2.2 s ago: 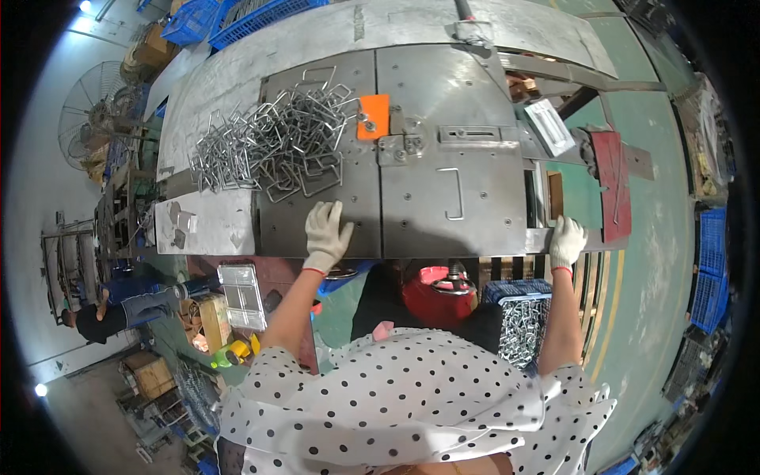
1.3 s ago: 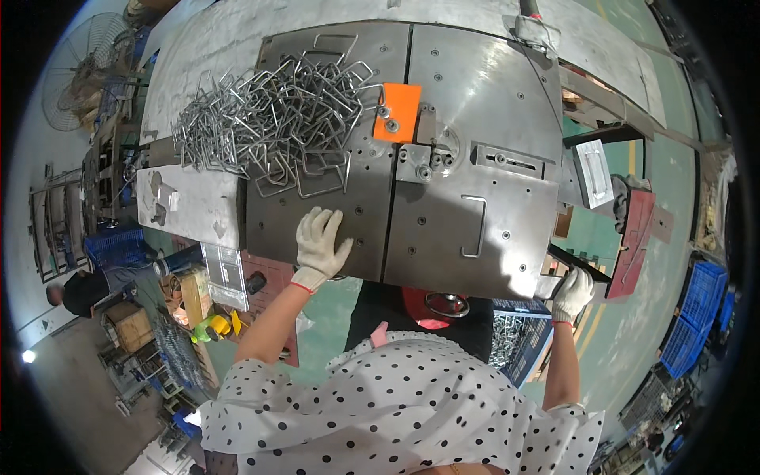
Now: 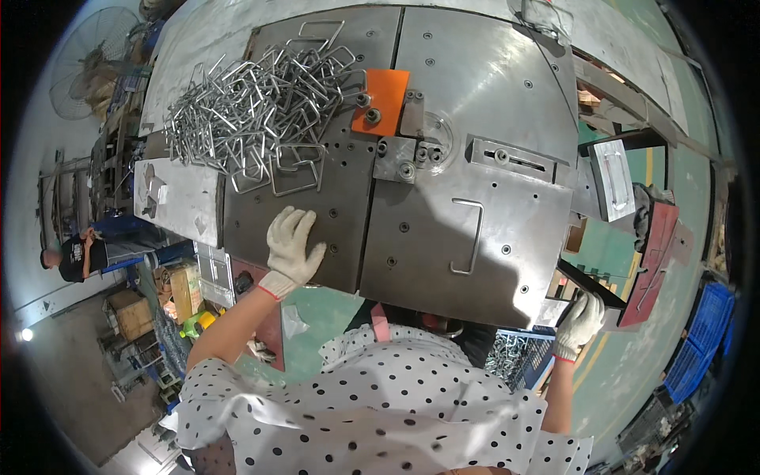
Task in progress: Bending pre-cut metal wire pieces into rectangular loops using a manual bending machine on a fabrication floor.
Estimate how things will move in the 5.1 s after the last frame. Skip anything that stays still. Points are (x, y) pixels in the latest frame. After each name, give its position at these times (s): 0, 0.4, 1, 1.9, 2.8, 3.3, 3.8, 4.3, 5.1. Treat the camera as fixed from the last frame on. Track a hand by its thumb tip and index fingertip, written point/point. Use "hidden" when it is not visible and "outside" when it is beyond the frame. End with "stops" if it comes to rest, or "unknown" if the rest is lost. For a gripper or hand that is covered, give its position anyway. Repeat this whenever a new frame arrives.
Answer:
left hand: (320, 248)/(311, 216) (310, 236)/(305, 208) (303, 217)/(301, 204) (297, 209)/(295, 194) (303, 210)/(303, 197) (304, 206)/(303, 193) (310, 210)/(306, 194) (311, 215)/(307, 198) (307, 215)/(301, 199)
right hand: (585, 297)/(585, 296) (585, 292)/(589, 289) (586, 271)/(589, 268) (583, 263)/(585, 262) (586, 256)/(592, 254) (588, 251)/(593, 249) (589, 248)/(596, 248) (589, 249)/(596, 248) (589, 254)/(592, 258)

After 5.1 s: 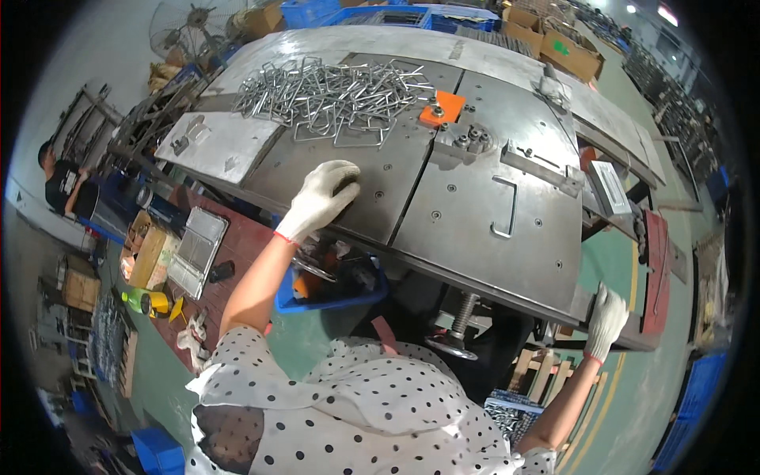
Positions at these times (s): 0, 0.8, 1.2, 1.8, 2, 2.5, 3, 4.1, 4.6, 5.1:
U-shaped bent steel wire: (513, 209) (513, 209) (513, 209) (513, 209) (512, 215) (465, 184) (364, 126) (358, 155) (355, 162) (346, 165)
U-shaped bent steel wire: hidden hidden hidden hidden hidden hidden hidden (396, 113) (374, 60) hidden
left hand: (357, 190)/(356, 174) (356, 203)/(357, 182) (359, 194)/(361, 178) (377, 104)/(378, 100) (373, 105)/(377, 97) (378, 103)/(387, 97) (366, 98)/(377, 93) (359, 132)/(373, 126) (360, 140)/(375, 133) (351, 134)/(359, 135)
right hand: (603, 287)/(605, 296) (604, 306)/(605, 310) (578, 259)/(581, 255) (531, 206)/(531, 189) (523, 194)/(523, 184) (488, 165)/(491, 157) (405, 109)/(415, 108) (392, 95)/(388, 101) (379, 76)/(376, 75) (375, 45)/(383, 38)

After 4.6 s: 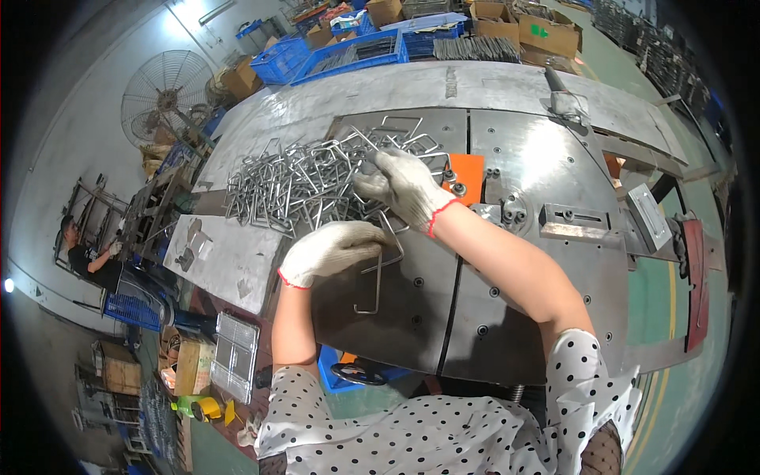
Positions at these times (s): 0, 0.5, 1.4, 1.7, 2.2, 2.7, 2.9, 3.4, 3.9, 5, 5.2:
U-shaped bent steel wire: (379, 280) (369, 274) (386, 265) (393, 261) (412, 241) hidden hidden hidden hidden hidden hidden
U-shaped bent steel wire: (367, 142) hidden hidden (453, 250) (451, 268) stops
left hand: (378, 252)/(392, 238) (365, 239)/(374, 234) (380, 249)/(392, 238) (391, 228)/(402, 221) (406, 202)/(418, 192) (547, 138)/(542, 121) (548, 140)/(543, 122) (529, 230)/(529, 199) (415, 451)/(434, 416) (429, 253)/(428, 213) (431, 234)/(426, 194)
right hand: (377, 157)/(373, 156) (362, 126)/(370, 112) (408, 87)/(417, 94) (485, 232)/(486, 241) (495, 254)/(492, 239) (507, 253)/(505, 243) (507, 251)/(505, 240) (509, 258)/(506, 246) (511, 259)/(507, 247) (502, 245)/(496, 231) (498, 246)/(493, 232)

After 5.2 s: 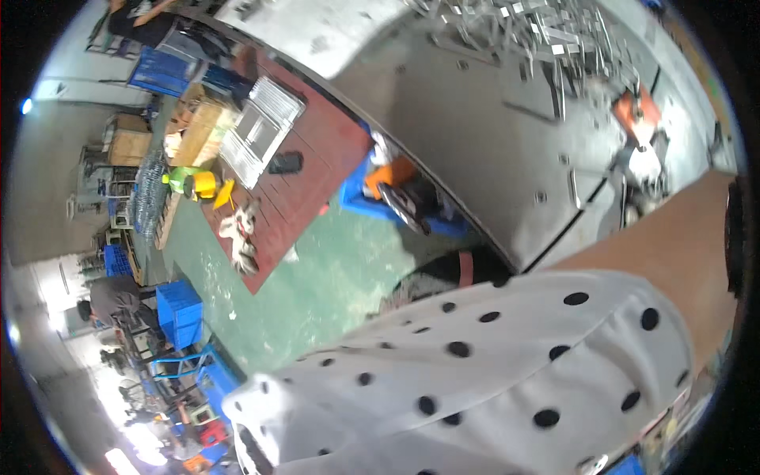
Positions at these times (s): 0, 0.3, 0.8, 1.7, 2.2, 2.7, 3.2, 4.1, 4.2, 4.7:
U-shaped bent steel wire: hidden hidden hidden (524, 49) (516, 47) (514, 46) (512, 42) (578, 81) stops
U-shaped bent steel wire: (596, 175) (596, 175) (596, 175) (596, 175) (596, 175) (596, 175) (596, 175) (681, 162) (680, 154) (664, 138)
left hand: (613, 131)/(620, 92) (633, 138)/(639, 98) (628, 163)/(635, 124) outside outside outside outside (579, 59)/(589, 64) (577, 54)/(588, 62) (570, 51)/(581, 57)
right hand: (631, 197)/(635, 181) (632, 203)/(636, 186) (629, 214)/(636, 196) (687, 256)/(696, 235) (662, 263)/(673, 242) (660, 267)/(672, 245) (704, 245)/(716, 202) (702, 170)/(699, 152) (692, 162)/(689, 148) (688, 141)/(688, 134)

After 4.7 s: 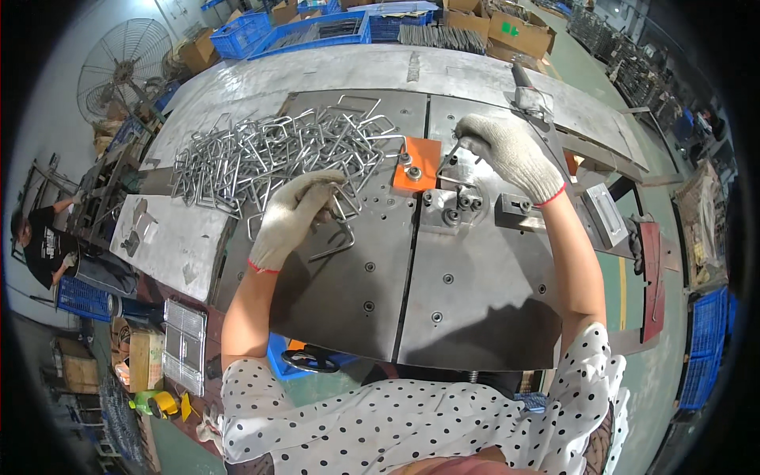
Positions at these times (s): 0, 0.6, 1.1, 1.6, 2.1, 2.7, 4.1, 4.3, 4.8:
U-shaped bent steel wire: (341, 202) (336, 201) (338, 203) (347, 217) (343, 206) (365, 190) (446, 180) (440, 183) hidden
U-shaped bent steel wire: (448, 162) (444, 159) (440, 168) (440, 171) (457, 177) (452, 178) stops
left hand: (325, 186)/(339, 179) (321, 191)/(328, 176) (320, 197)/(327, 178) (341, 212)/(342, 194) (323, 201)/(324, 190) (386, 145)/(388, 141) (457, 150)/(464, 148) (461, 153)/(466, 156) (462, 157)/(464, 163)
right hand: (465, 141)/(466, 133) (449, 132)/(449, 134) (447, 141)/(447, 140) (444, 147)/(443, 143) (477, 166)/(464, 152) (473, 168)/(458, 157) stops

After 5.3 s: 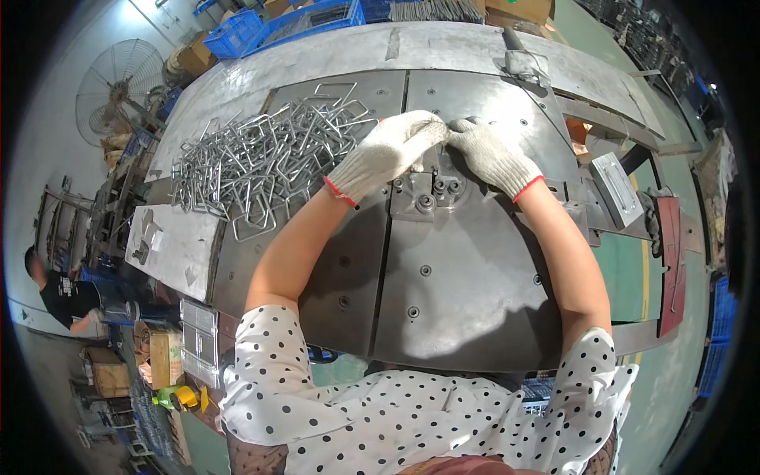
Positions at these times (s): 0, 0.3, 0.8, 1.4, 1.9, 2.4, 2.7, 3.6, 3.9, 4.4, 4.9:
left hand: (441, 132)/(444, 140) (442, 132)/(445, 140) (444, 132)/(448, 139) (440, 133)/(445, 139) (443, 133)/(447, 137) (444, 133)/(447, 138) (445, 134)/(448, 140) (445, 135)/(449, 140) (444, 136)/(448, 140) (445, 134)/(448, 139) (340, 107)/(350, 100)

